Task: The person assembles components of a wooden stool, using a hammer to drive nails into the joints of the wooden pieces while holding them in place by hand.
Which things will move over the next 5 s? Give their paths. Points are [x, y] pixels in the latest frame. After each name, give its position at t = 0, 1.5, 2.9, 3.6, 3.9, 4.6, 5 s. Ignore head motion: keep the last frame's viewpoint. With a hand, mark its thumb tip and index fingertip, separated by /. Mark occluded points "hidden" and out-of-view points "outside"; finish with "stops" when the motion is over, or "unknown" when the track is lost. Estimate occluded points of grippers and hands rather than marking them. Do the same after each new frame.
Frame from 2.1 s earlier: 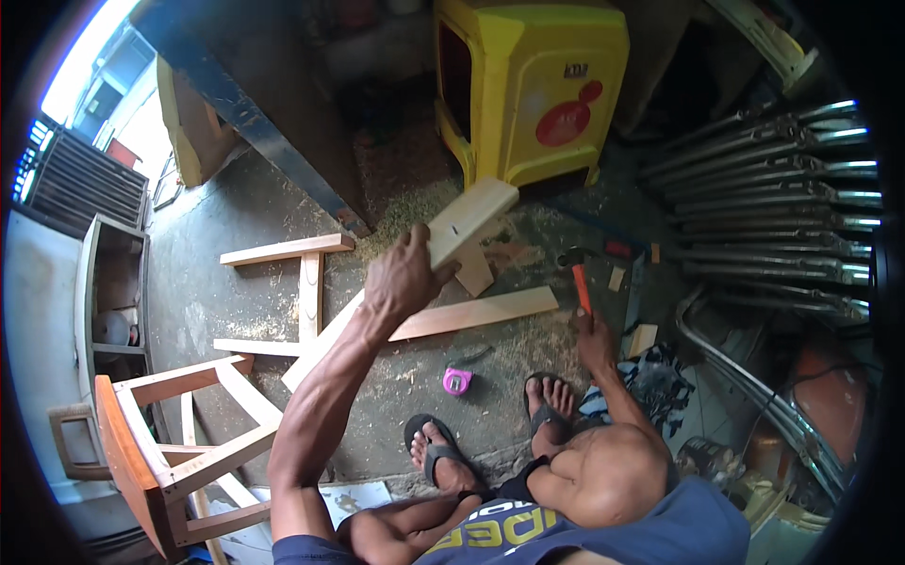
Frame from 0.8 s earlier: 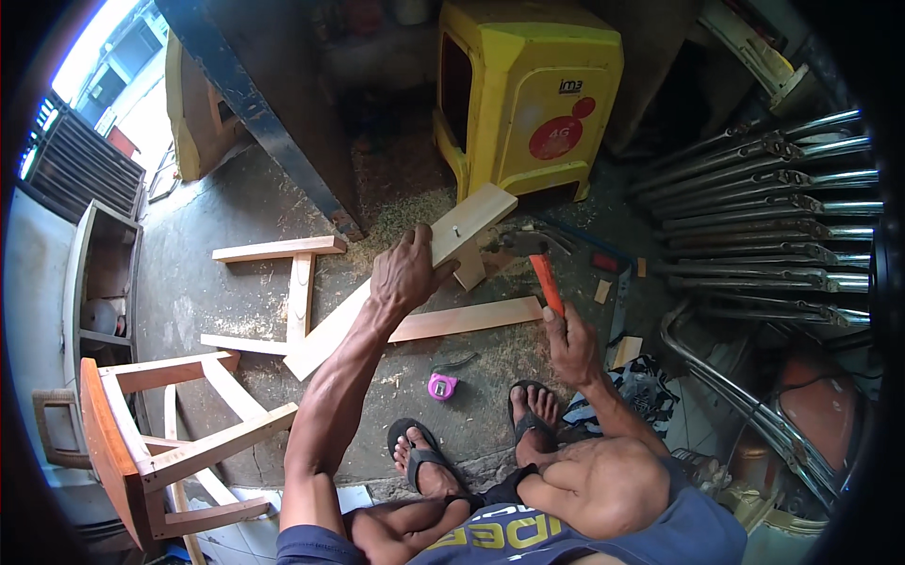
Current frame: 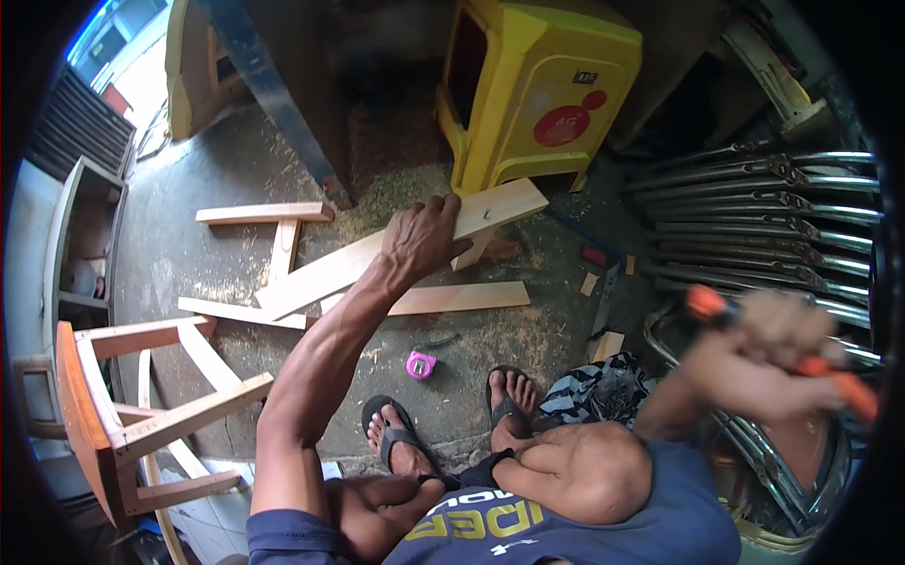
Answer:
claw hammer with orange handle: [834, 381] [528, 246] [575, 321] [545, 280] [808, 318] [580, 298] [580, 298]
T-shaped wooden leg assembly: [417, 247] [414, 248] [417, 253] [415, 251] [428, 256] [360, 238] [352, 236]
left hand: [468, 242]/[449, 210] [437, 265]/[423, 226] [459, 250]/[437, 213] [449, 256]/[434, 217] [460, 259]/[448, 221] [387, 254]/[366, 215] [375, 257]/[355, 220]
right hand: [771, 321]/[740, 285] [535, 285]/[551, 283] [568, 340]/[569, 332] [550, 315]/[549, 325] [757, 312]/[697, 294] [521, 284]/[522, 273] [470, 264]/[466, 254]

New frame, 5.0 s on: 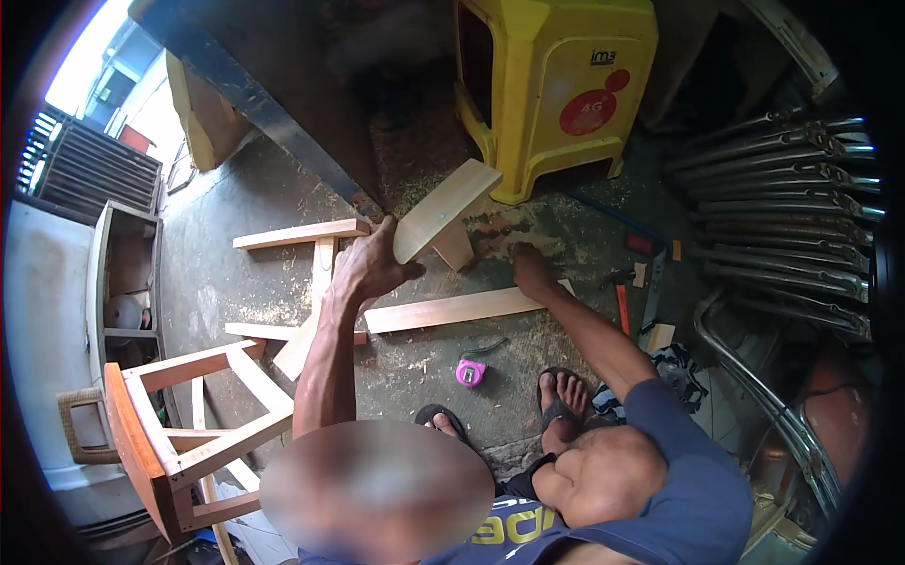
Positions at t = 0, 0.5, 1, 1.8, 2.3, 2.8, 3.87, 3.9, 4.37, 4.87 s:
claw hammer with orange handle: [622, 305] [622, 305] [622, 305] [626, 307] [627, 308] [501, 280] [632, 296] [628, 288] [481, 202] [565, 31]
T-shaped wooden leg assembly: [393, 251] [419, 250] [406, 272] [405, 277] [403, 268] [396, 269] [402, 263] [404, 261] [399, 249] [394, 265]
metal nail: hidden [457, 221] [418, 222] [443, 238] [437, 229] [450, 233] [445, 235] [450, 234] [440, 194] [439, 203]
left hand: [418, 271]/[395, 234] [438, 269]/[422, 222] [426, 232]/[423, 221] [442, 248]/[445, 248] [445, 238]/[443, 237] [447, 240]/[448, 236] [424, 284]/[404, 212] [426, 282]/[406, 206] [410, 264]/[390, 234] [413, 270]/[391, 243]
right hand: [520, 263]/[517, 252] [447, 209]/[444, 203] [452, 224]/[447, 209] [575, 239]/[575, 228] [627, 315]/[633, 314] [564, 299]/[578, 290] [631, 318]/[626, 325] [633, 324]/[628, 331] [565, 260]/[566, 250] [707, 246]/[627, 237]

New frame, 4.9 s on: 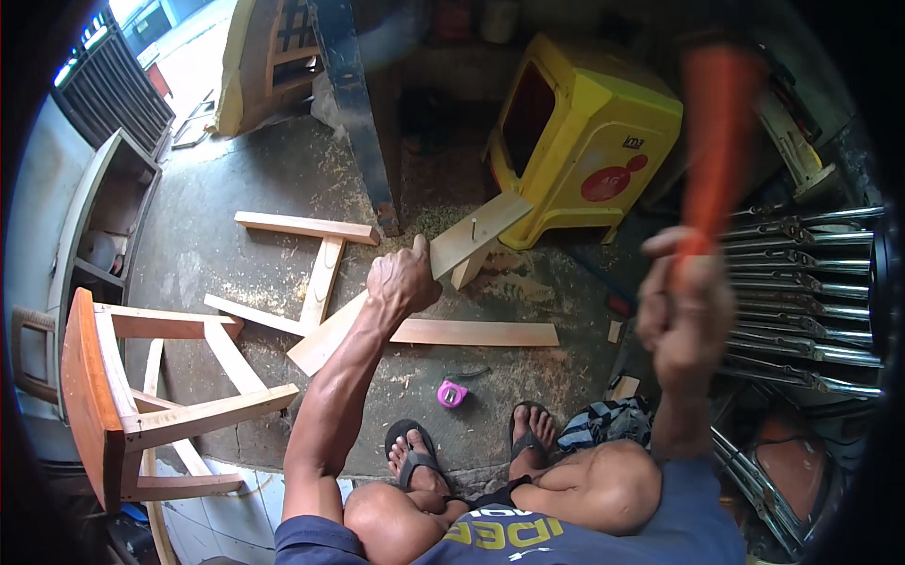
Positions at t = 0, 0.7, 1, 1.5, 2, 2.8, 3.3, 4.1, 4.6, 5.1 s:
claw hammer with orange handle: [713, 162] [870, 299] [560, 269] [819, 194] [557, 286] [546, 281] [570, 295] [590, 304] [648, 320] [721, 343]
T-shaped wooden leg assembly: [417, 273] [431, 275] [436, 272] [427, 279] [440, 284] [447, 285] [446, 281] [468, 287] [474, 289] [474, 293]
metal nail: [474, 227] [498, 229] [509, 236] [497, 238] hidden hidden [507, 235] [535, 249] [538, 248] [542, 257]
left hand: [434, 281]/[419, 252] [448, 277]/[439, 249] [450, 285]/[441, 256] [448, 280]/[439, 253] [459, 282]/[450, 255] [468, 279]/[461, 253] [463, 287]/[459, 259] [482, 284]/[478, 258] [488, 288]/[482, 259] [494, 285]/[490, 254]
right hand: [717, 277]/[664, 271] [694, 266]/[669, 291] [581, 307]/[588, 313] [724, 260]/[688, 279] [576, 323]/[585, 329] [577, 309]/[585, 321] [581, 337]/[583, 339] [596, 346]/[600, 344] [787, 328]/[750, 334] [690, 354]/[662, 352]

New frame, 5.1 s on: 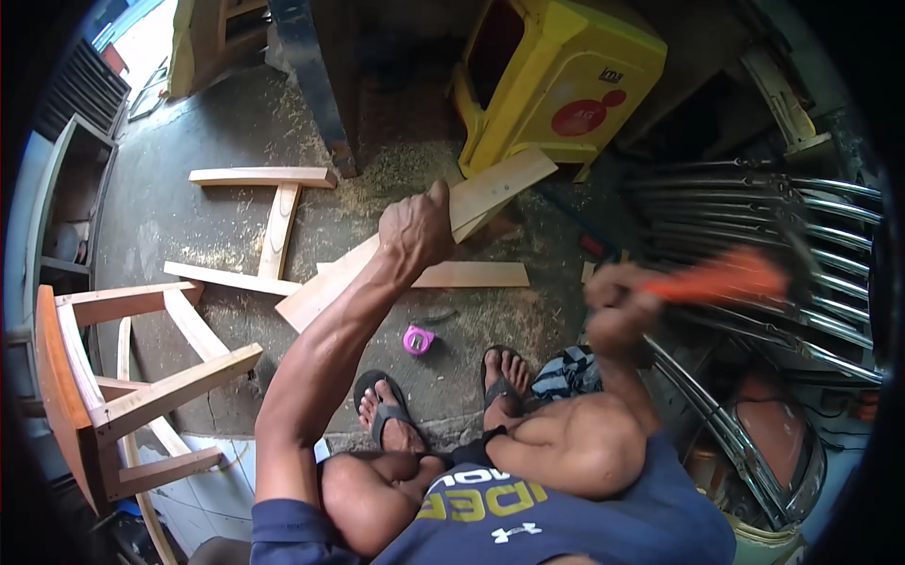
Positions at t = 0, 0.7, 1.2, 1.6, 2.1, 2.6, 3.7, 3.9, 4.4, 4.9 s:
claw hammer with orange handle: [703, 282] [728, 225] [585, 309] [587, 313] [590, 321] stops
T-shaped wooden leg assembly: [420, 233] [424, 236] [404, 208] [435, 173] [463, 200] [434, 224] [458, 227] stops
long wooden plank: [434, 274] [434, 274] [434, 274] [434, 274] [434, 274] [434, 274] [470, 230] [469, 195] [483, 197] [573, 149]
metal nail: [493, 191] [500, 197] [434, 172] hidden hidden hidden hidden hidden hidden hidden
left hand: [443, 223]/[437, 191] [438, 241]/[431, 210] [399, 243]/[384, 210] [423, 223]/[424, 199] [444, 205]/[466, 207] [410, 250]/[408, 236] [403, 253]/[391, 191] [388, 217]/[375, 147] [382, 195]/[401, 141] [474, 186]/[513, 164]
right hand: [664, 294]/[632, 291] [641, 272]/[612, 283] [582, 338]/[592, 335] [585, 245]/[604, 225] [528, 130]/[531, 103] [420, 189]/[424, 159] [536, 278]/[527, 218] [542, 237]/[543, 184] [535, 228]/[534, 145] [572, 243]/[552, 151]

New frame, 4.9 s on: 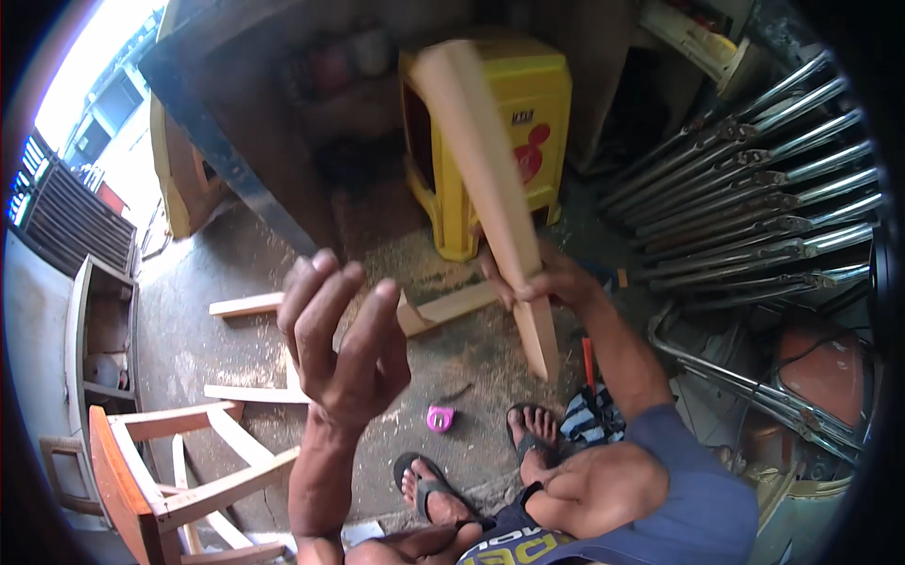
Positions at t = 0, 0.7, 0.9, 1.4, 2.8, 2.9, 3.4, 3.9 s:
long wooden plank: [502, 212] [456, 295] [440, 350] [463, 378] [526, 283] [521, 288] [507, 321] [502, 313]
left hand: [385, 297]/[397, 274] [376, 336]/[366, 312] [359, 362]/[348, 338] [351, 362]/[347, 340] [488, 426]/[484, 386] [474, 422]/[467, 380] [428, 415]/[407, 381] [427, 416]/[404, 382]
right hand: [519, 301]/[479, 223] [500, 320]/[469, 299] [485, 371]/[458, 338] [484, 360]/[486, 391] [548, 257]/[510, 259] [544, 256]/[512, 255] [521, 307]/[515, 281] [513, 304]/[504, 290]

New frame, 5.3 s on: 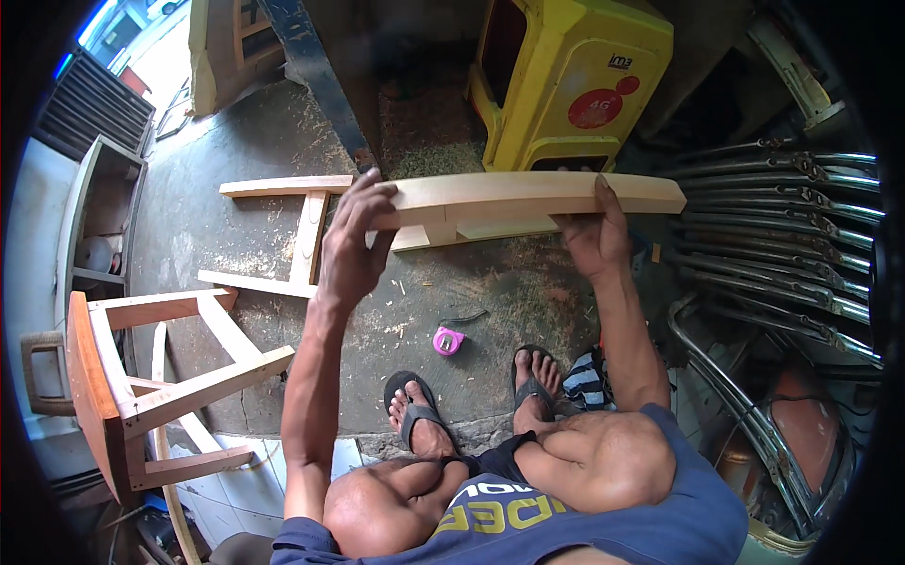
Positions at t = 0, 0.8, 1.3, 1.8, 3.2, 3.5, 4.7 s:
claw hammer with orange handle: [613, 312] [613, 312] [613, 312] [613, 312] [613, 312] [613, 312] [605, 278]
long wooden plank: [516, 194] [541, 176] [546, 219] [305, 310] [424, 304] stops
metal nail: hidden hidden hidden hidden hidden [495, 315] [461, 296]
left hand: [400, 228]/[394, 206] [445, 213]/[434, 160] [421, 249]/[372, 215] [222, 243]/[256, 211] [534, 337]/[540, 328] [491, 316]/[495, 311] [459, 299]/[463, 291]
right hand: [604, 180]/[586, 169] [588, 174]/[582, 147] [600, 217]/[592, 186] [556, 371]/[554, 367] [594, 346]/[587, 351] [512, 324]/[509, 331] [604, 299]/[604, 291]

